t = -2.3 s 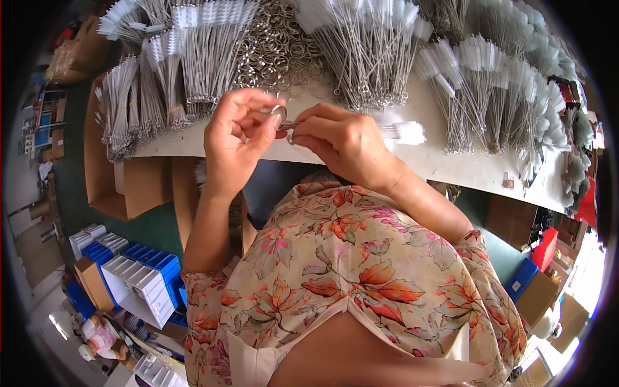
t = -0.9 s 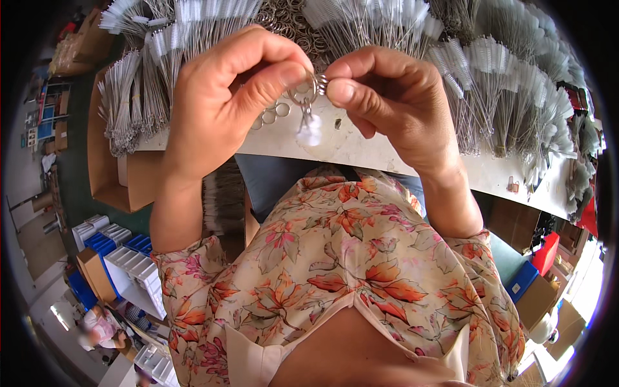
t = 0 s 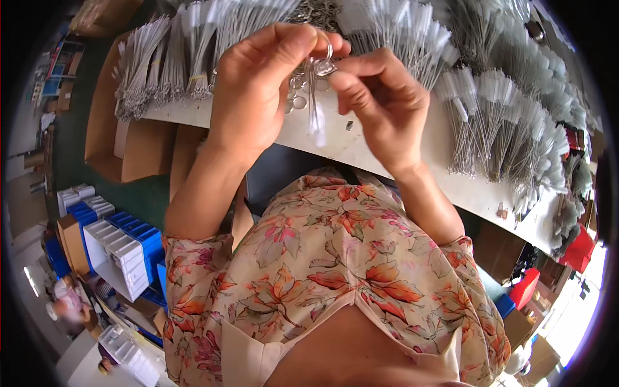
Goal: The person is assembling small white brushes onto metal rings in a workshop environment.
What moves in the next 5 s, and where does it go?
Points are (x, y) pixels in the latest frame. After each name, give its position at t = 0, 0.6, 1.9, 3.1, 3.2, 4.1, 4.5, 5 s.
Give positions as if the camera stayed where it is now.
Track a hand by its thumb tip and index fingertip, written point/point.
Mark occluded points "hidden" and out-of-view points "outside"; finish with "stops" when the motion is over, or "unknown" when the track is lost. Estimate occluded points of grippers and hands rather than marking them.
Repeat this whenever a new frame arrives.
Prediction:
bunch of white wire brushes: (315, 104) (165, 186) hidden hidden hidden hidden hidden hidden
left hand: (300, 38)/(324, 47) (211, 148)/(209, 152) outside outside outside outside outside/(275, 2) (426, 22)/(435, 5)
right hand: (330, 84)/(332, 78) (323, 128)/(322, 123) (411, 86)/(409, 76) outside (490, 9)/(487, 9) (525, 44)/(526, 46) (535, 51)/(535, 53) (420, 7)/outside

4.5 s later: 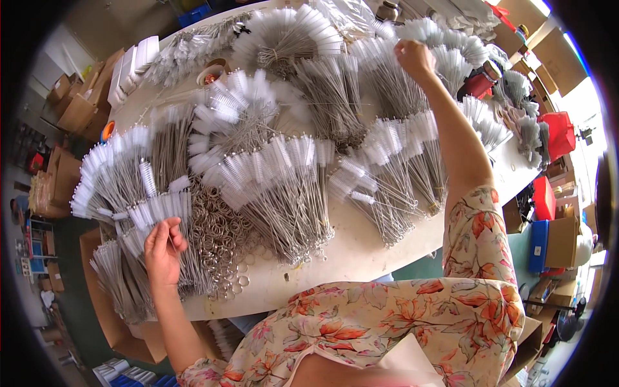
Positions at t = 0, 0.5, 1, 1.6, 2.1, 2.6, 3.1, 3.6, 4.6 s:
bunch of white wire brushes: (153, 201) (239, 192) (315, 272) (333, 301) (287, 274) (307, 279) (234, 308) (298, 283) (299, 290)
metal split ring: hidden hidden hidden hidden (250, 271) (249, 300) (236, 293) (252, 294) (256, 310)
left hand: (162, 222)/(175, 218) (265, 204)/(259, 186) (300, 269)/(297, 263) (304, 301)/(301, 298) (239, 273)/(245, 269) (246, 305)/(242, 288) (235, 298)/(225, 289) (212, 261)/(210, 248) (119, 256)/(120, 261)
right hand: (398, 48)/(399, 48) (249, 208)/(239, 192) (307, 222)/(297, 228) (314, 291)/(313, 295) (280, 277)/(279, 271) (276, 305)/(263, 304) (240, 300)/(240, 299) (265, 295)/(262, 296) (382, 128)/(369, 130)

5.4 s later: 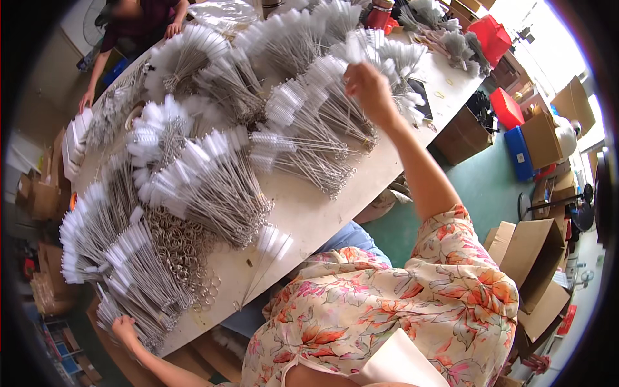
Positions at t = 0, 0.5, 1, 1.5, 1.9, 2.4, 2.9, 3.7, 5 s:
bunch of white wire brushes: (261, 269) (261, 269) (261, 269) (261, 269) (261, 269) (261, 269) (244, 267) (207, 289) outside
metal split ring: (237, 306) (237, 306) (237, 306) hidden hidden hidden (208, 301) (189, 287) outside
bunch of white wire brushes: (360, 63) (367, 39) (184, 191) (237, 276) (229, 278) (357, 181) (255, 263) (226, 278) (246, 267)
left hand: (124, 316)/(127, 320) (95, 301)/(91, 293) (199, 238)/(191, 219) (232, 252)/(222, 242) (249, 300)/(196, 234) (231, 291)/(217, 288) (207, 296)/(204, 297) (194, 290)/(176, 269) outside
right hand: (349, 80)/(346, 79) (355, 44)/(353, 44) (183, 212)/(176, 210) (211, 204)/(205, 218) (219, 274)/(219, 275) (326, 213)/(326, 212) (235, 289)/(235, 288) (220, 274)/(221, 277) (232, 299)/(228, 299)

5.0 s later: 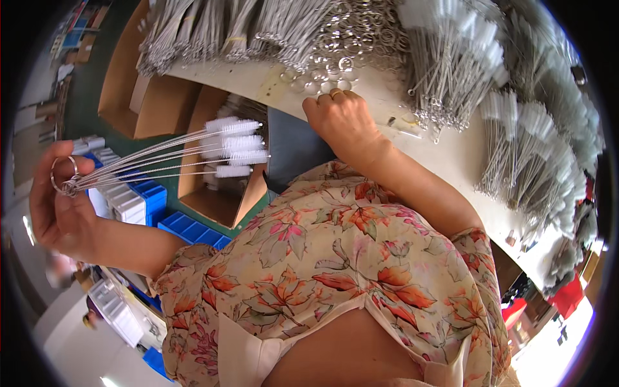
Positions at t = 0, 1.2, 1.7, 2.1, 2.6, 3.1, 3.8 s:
bunch of white wire brushes: (174, 157) (387, 65) (424, 80) (378, 90) (280, 127) (120, 226) (214, 186)
metal split ring: (64, 174) (313, 56) (332, 47) (310, 49) (298, 69) (182, 90) hidden
bunch of white wire brushes: (382, 120) (345, 88) (349, 89) (340, 88) (319, 96) (203, 142) (221, 183)
left hand: (64, 186)/(51, 153) (298, 66)/(304, 7) (313, 43)/(340, 10) (294, 29)/(316, 34) (282, 55)/(305, 45) (153, 91)/(178, 80) (248, 178)/(249, 178)
right hand: (325, 117)/(323, 112) (363, 82)/(352, 51) (346, 78)/(350, 55) (353, 75)/(355, 59) (331, 92)/(329, 81) (246, 108)/(246, 92) (323, 116)/(323, 114)

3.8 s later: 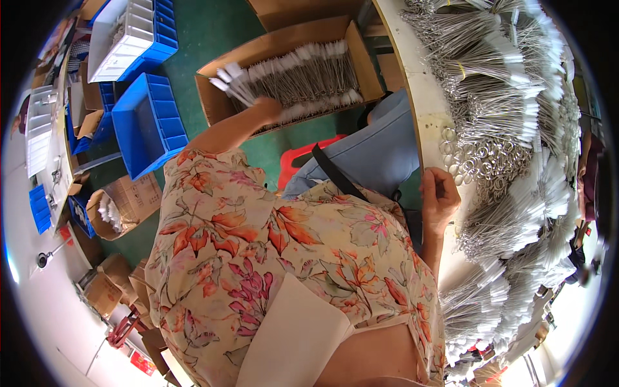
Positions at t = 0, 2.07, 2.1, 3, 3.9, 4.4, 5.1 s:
bunch of white wire brushes: hidden (560, 210) (564, 216) (542, 252) (585, 203) (565, 228) (530, 244)
left hand: (273, 115)/(272, 116) (561, 63)/(558, 57) (569, 71)/(567, 65) (531, 79)/(528, 71) (579, 203)/(571, 201) (554, 239)/(546, 240) (514, 260)/(515, 258)
right hand: (426, 174)/(427, 172) (554, 215)/(553, 212) (560, 218)/(560, 214) (540, 255)/(535, 255) (563, 293)/(558, 287) (550, 275)/(552, 253) (542, 281)/(532, 268)

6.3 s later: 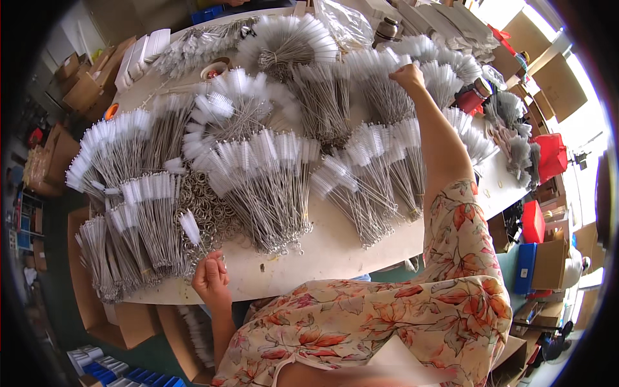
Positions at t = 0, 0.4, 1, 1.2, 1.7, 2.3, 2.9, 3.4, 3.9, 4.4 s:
bunch of white wire brushes: (200, 247) (188, 189) (261, 267) (240, 240) (289, 282) (274, 241) (268, 248) (226, 276) (200, 265) (208, 283)
metal split ring: hidden hidden hidden hidden hidden (176, 207) (205, 262) (197, 276) (195, 264) (196, 275)
left hand: (207, 260)/(218, 254) (209, 212)/(219, 202) (267, 242)/(258, 233) (252, 274)/(196, 224) (240, 275)/(232, 264) (179, 207)/(179, 208) (199, 265)/(198, 247) (198, 279)/(187, 261) (196, 269)/(184, 252) (196, 280)/(187, 262)
right hand: (392, 76)/(399, 72) (366, 41)/(351, 47) (265, 190)/(249, 197) (248, 241)/(243, 246) (280, 281)/(285, 283) (246, 237)/(242, 234) (226, 275)/(218, 272) (215, 282)/(212, 276) (200, 265)/(202, 263) (212, 281)/(213, 278)

